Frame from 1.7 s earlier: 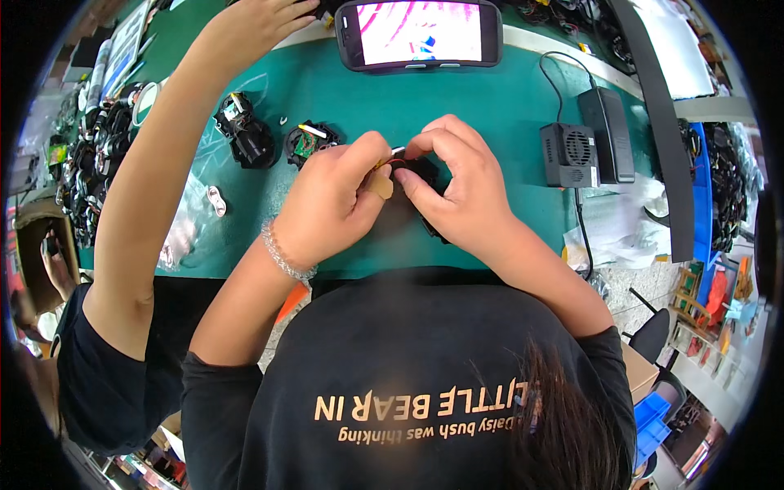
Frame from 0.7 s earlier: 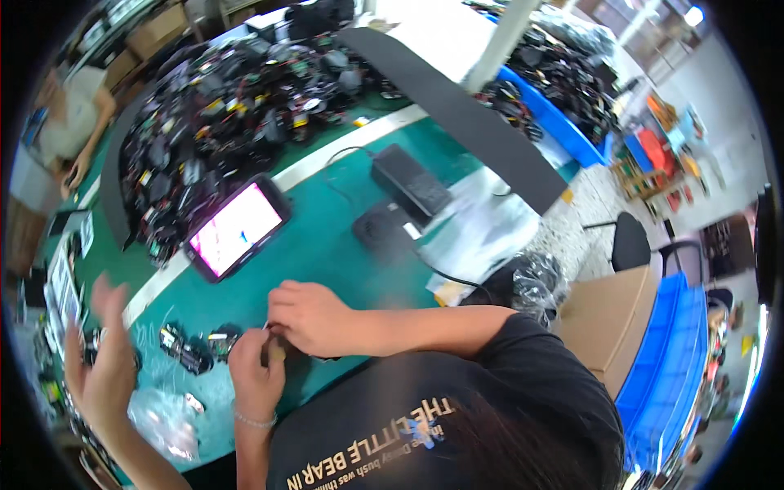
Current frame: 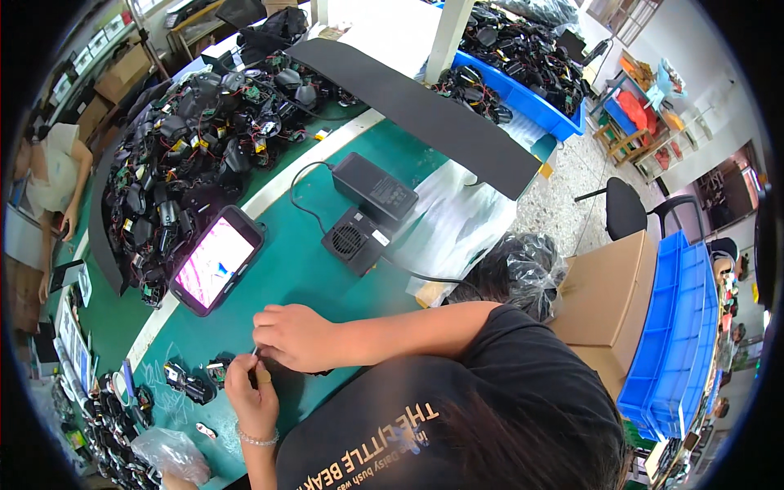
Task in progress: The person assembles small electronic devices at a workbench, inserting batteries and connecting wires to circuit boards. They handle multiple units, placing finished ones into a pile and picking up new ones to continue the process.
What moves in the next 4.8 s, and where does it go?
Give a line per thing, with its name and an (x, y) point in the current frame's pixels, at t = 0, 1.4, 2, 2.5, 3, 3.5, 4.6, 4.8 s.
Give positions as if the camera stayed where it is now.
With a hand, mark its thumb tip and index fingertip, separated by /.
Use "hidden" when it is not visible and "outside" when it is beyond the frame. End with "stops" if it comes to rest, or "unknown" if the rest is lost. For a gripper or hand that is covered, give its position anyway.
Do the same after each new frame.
black plastic device with circuit board and battery: (267, 361) (294, 350) (294, 347) (275, 342) (269, 345) (270, 345) (279, 350) (280, 352)
left hand: (258, 365)/(253, 363) (284, 345)/(274, 339) (299, 348)/(287, 322) (279, 350)/(262, 317) (274, 354)/(257, 321) (274, 351)/(259, 322) (282, 356)/(273, 328) (282, 355)/(275, 328)
right hand: (267, 353)/(267, 345) (293, 339)/(288, 331) (287, 332)/(282, 322) (278, 323)/(270, 314) (275, 326)/(264, 317) (277, 329)/(270, 323) (285, 335)/(276, 331) (286, 335)/(276, 332)

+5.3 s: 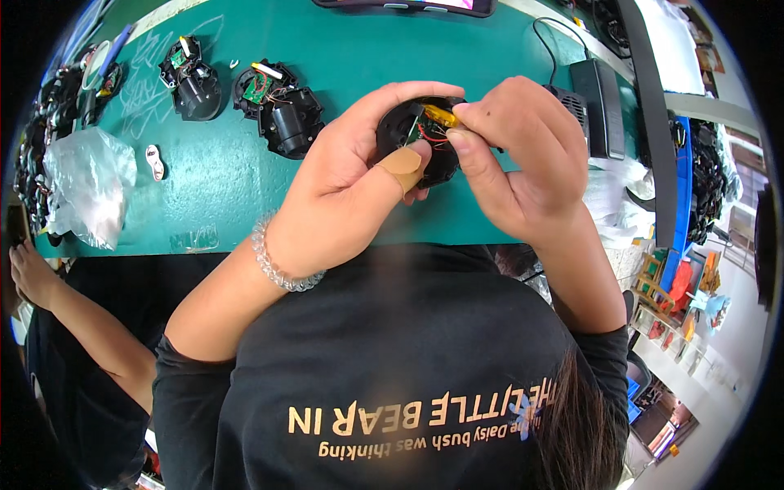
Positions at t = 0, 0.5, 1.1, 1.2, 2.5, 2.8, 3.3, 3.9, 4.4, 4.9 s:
black plastic device with circuit board and battery: (419, 138) (430, 147) (453, 143) (455, 145) (480, 154) (487, 167) (466, 158) (457, 179) (451, 194) (422, 131)
left hand: (424, 150)/(456, 101) (433, 162)/(458, 109) (431, 151)/(449, 103) (430, 155)/(449, 107) (423, 125)/(426, 82) (420, 130)/(429, 84) (411, 142)/(427, 71) (428, 169)/(437, 99) (423, 195)/(436, 121) (364, 123)/(367, 61)
right hand: (453, 138)/(465, 124) (454, 152)/(468, 141) (454, 163)/(491, 104) (453, 170)/(489, 107) (452, 277)/(481, 122) (457, 305)/(487, 127) (521, 182)/(535, 101) (485, 134)/(496, 134) (471, 154)/(482, 159) (571, 128)/(578, 82)

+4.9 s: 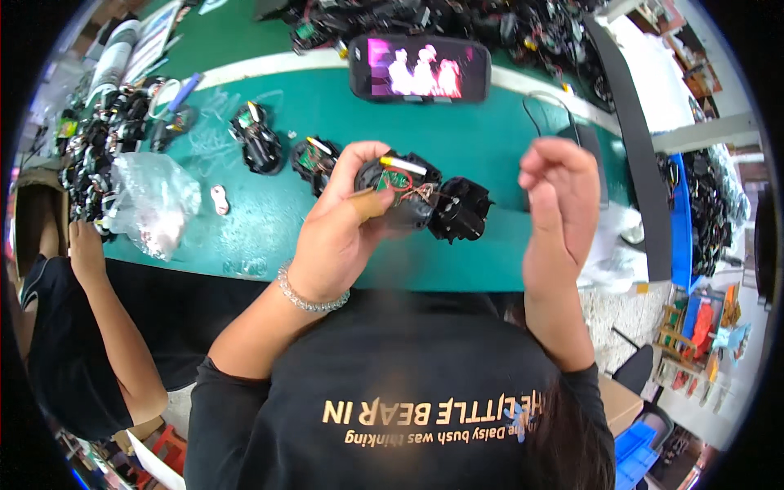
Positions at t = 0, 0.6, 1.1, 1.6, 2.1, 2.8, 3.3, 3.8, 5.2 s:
black plastic device with circuit board and battery: (423, 196) (166, 155) (137, 187) (146, 182) (138, 181) (121, 210) (50, 236) stops
black plastic device with circuit board and battery: (316, 163) (316, 163) (316, 163) (316, 163) (316, 163) (316, 163) (316, 163) (324, 174) (228, 131)
left hand: (389, 190)/(392, 148) (181, 147)/(177, 109) (148, 174)/(142, 140) (150, 170)/(146, 137) (172, 197)/(171, 161) (104, 206)/(122, 193) (124, 174)/(143, 150) (284, 213)/(271, 185) (287, 174)/(266, 141)
right hand: (526, 186)/(532, 151) (396, 262)/(387, 239) (367, 269)/(360, 250) (370, 273)/(362, 253) (367, 273)/(362, 255) (365, 273)/(360, 255) (368, 269)/(362, 250) (338, 219)/(333, 139) (533, 61)/(542, 35)

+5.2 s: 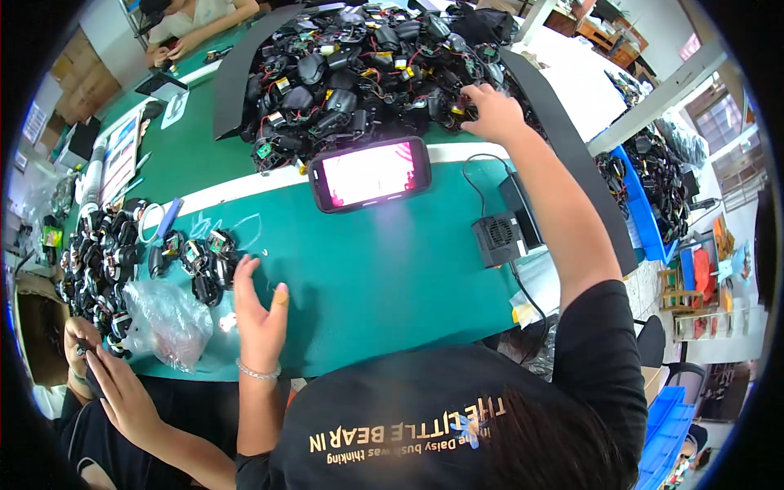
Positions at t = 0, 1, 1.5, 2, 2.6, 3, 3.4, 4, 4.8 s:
black plastic device with circuit board and battery: (467, 108) (507, 53) (388, 273) (361, 327) (356, 323) (366, 265) (387, 288) (406, 307) (397, 300)
left hand: (281, 288)/(256, 261) (332, 266)/(326, 238) (349, 246)/(400, 247) (351, 304)/(381, 305) (337, 297)/(369, 295) (361, 251)/(371, 231) (409, 302)/(379, 261) (389, 302)/(412, 287) (370, 279)/(406, 280)
right hand: (464, 124)/(466, 95) (493, 68)/(497, 49) (423, 301)/(407, 291) (339, 287)/(322, 268) (330, 257)/(320, 246) (406, 294)/(394, 268) (413, 265)/(408, 260) (403, 283)/(398, 281) (426, 307)/(420, 283)

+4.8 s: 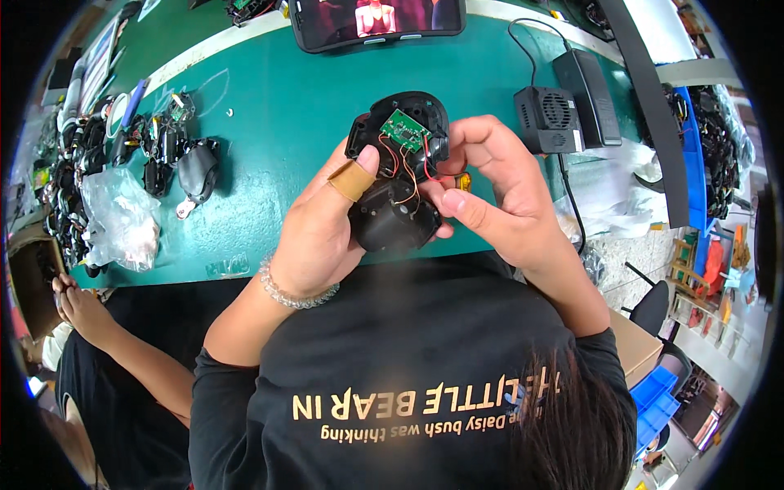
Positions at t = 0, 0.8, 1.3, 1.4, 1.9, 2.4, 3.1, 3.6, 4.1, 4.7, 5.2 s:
black plastic device with circuit board and battery: (398, 169) (440, 182) (433, 164) (433, 162) (441, 185) (436, 191) (428, 183) (449, 190) (444, 185) (433, 170) (419, 187)
left hand: (356, 132)/(417, 143) (425, 219)/(437, 202) (414, 215)/(402, 147) (414, 214)/(398, 145) (413, 224)/(416, 169) (437, 197)/(451, 172) (404, 155)/(444, 166) (440, 194)/(450, 159) (447, 203)/(437, 166) (411, 162)/(425, 139) (407, 148)/(445, 161)
right hand: (444, 185)/(438, 147) (463, 130)/(455, 112) (488, 145)/(473, 107) (492, 149)/(477, 104) (499, 159)/(486, 105) (486, 163)/(459, 130) (481, 187)/(472, 130) (464, 165)/(468, 139) (464, 159)/(468, 126) (462, 181)/(463, 126) (464, 183)/(452, 131)

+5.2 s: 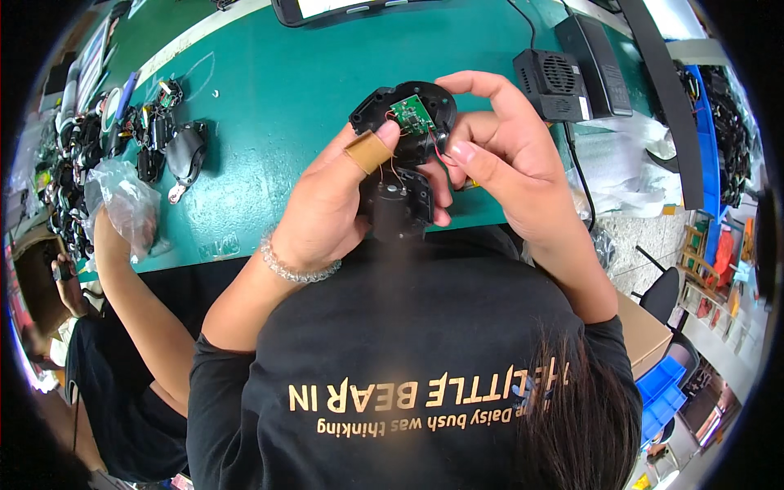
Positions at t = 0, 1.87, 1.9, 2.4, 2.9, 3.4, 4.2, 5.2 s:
black plastic device with circuit board and battery: (403, 153) (356, 138) (355, 137) (349, 128) (358, 122) (370, 135) (382, 141) (362, 106)
left hand: (387, 112)/(433, 126) (344, 115)/(379, 104) (340, 114)/(375, 102) (331, 104)/(359, 94) (339, 102)/(373, 102) (364, 120)/(385, 101) (381, 124)/(399, 113) (334, 81)/(361, 60)
right hand: (452, 147)/(438, 92) (371, 127)/(369, 83) (367, 129)/(368, 85) (401, 137)/(396, 124) (425, 161)/(414, 146) (424, 156)/(416, 146) (429, 142)/(428, 138) (398, 165)/(378, 114)

